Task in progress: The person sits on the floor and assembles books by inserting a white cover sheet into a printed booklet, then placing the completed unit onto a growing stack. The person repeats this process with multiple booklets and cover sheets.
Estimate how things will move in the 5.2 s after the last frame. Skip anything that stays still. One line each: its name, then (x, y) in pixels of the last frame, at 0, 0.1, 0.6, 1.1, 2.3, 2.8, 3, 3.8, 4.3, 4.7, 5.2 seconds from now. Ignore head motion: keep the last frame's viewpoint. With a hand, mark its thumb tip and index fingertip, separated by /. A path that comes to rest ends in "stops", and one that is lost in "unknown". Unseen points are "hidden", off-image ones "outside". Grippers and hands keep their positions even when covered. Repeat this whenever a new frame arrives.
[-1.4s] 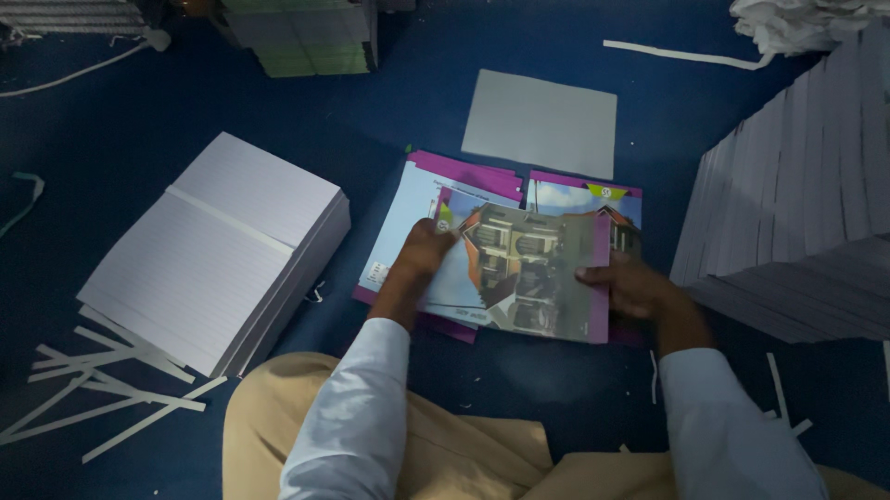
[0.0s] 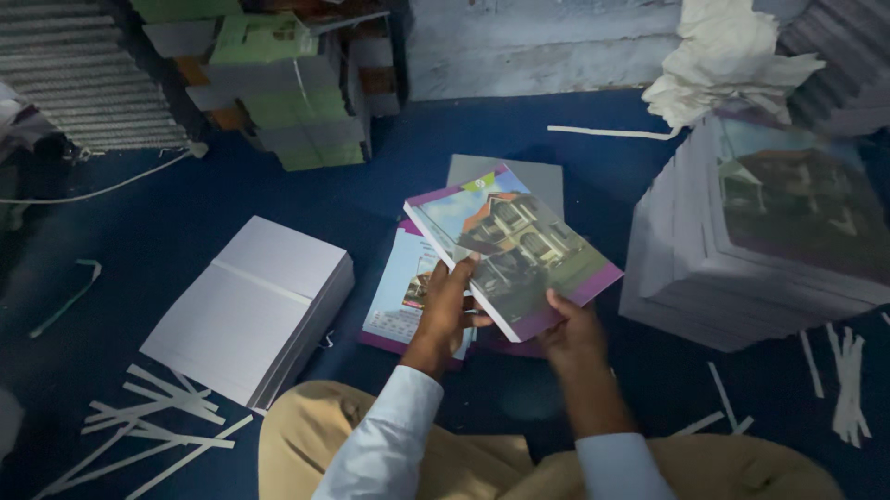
purple-edged booklet with house cover: (512, 250) (516, 251) (528, 225) (566, 164) (835, 164) (812, 180) (810, 186) (806, 187) (798, 188) (792, 190) (802, 190)
left hand: (471, 260)/(471, 256) (471, 264)/(471, 249) (472, 242)/(478, 220) (478, 185)/(488, 165) (725, 159)/(718, 164) (704, 176)/(698, 173) (702, 177)/(700, 174) (705, 175)/(700, 174) (698, 170)/(688, 181) (683, 182)/(690, 173) (708, 161)/(698, 178)
right hand: (552, 293)/(564, 272) (552, 295)/(562, 272) (607, 271)/(588, 268) (659, 185)/(632, 193) (880, 245)/(875, 230) (851, 253)/(850, 242) (849, 254)/(845, 246) (830, 260)/(837, 271) (827, 261)/(839, 268) (823, 257)/(837, 268) (876, 195)/(839, 230)

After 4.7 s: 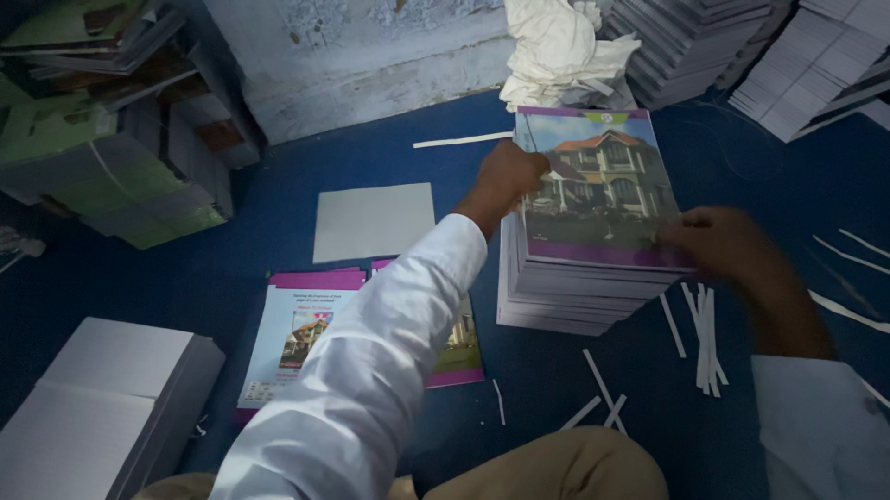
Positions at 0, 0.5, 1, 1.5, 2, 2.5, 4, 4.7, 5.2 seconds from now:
thin white paper strip: (97, 387) (97, 387) (97, 387) (97, 387) (97, 387) (97, 387) (97, 387) (91, 395) (3, 466)
left hand: (537, 180)/(543, 169) (550, 158)/(551, 173) (560, 154)/(563, 169) (557, 168)/(554, 179) (503, 163)/(492, 166) (366, 231)/(370, 234) (320, 343)/(319, 332) (188, 391)/(176, 376) (159, 381)/(163, 380)
right hand: (654, 232)/(673, 236) (668, 174)/(660, 205) (681, 159)/(669, 189) (657, 220)/(656, 228) (657, 193)/(673, 178) (546, 188)/(549, 149) (444, 362)/(440, 347) (444, 361)/(439, 347) (440, 361)/(432, 341)

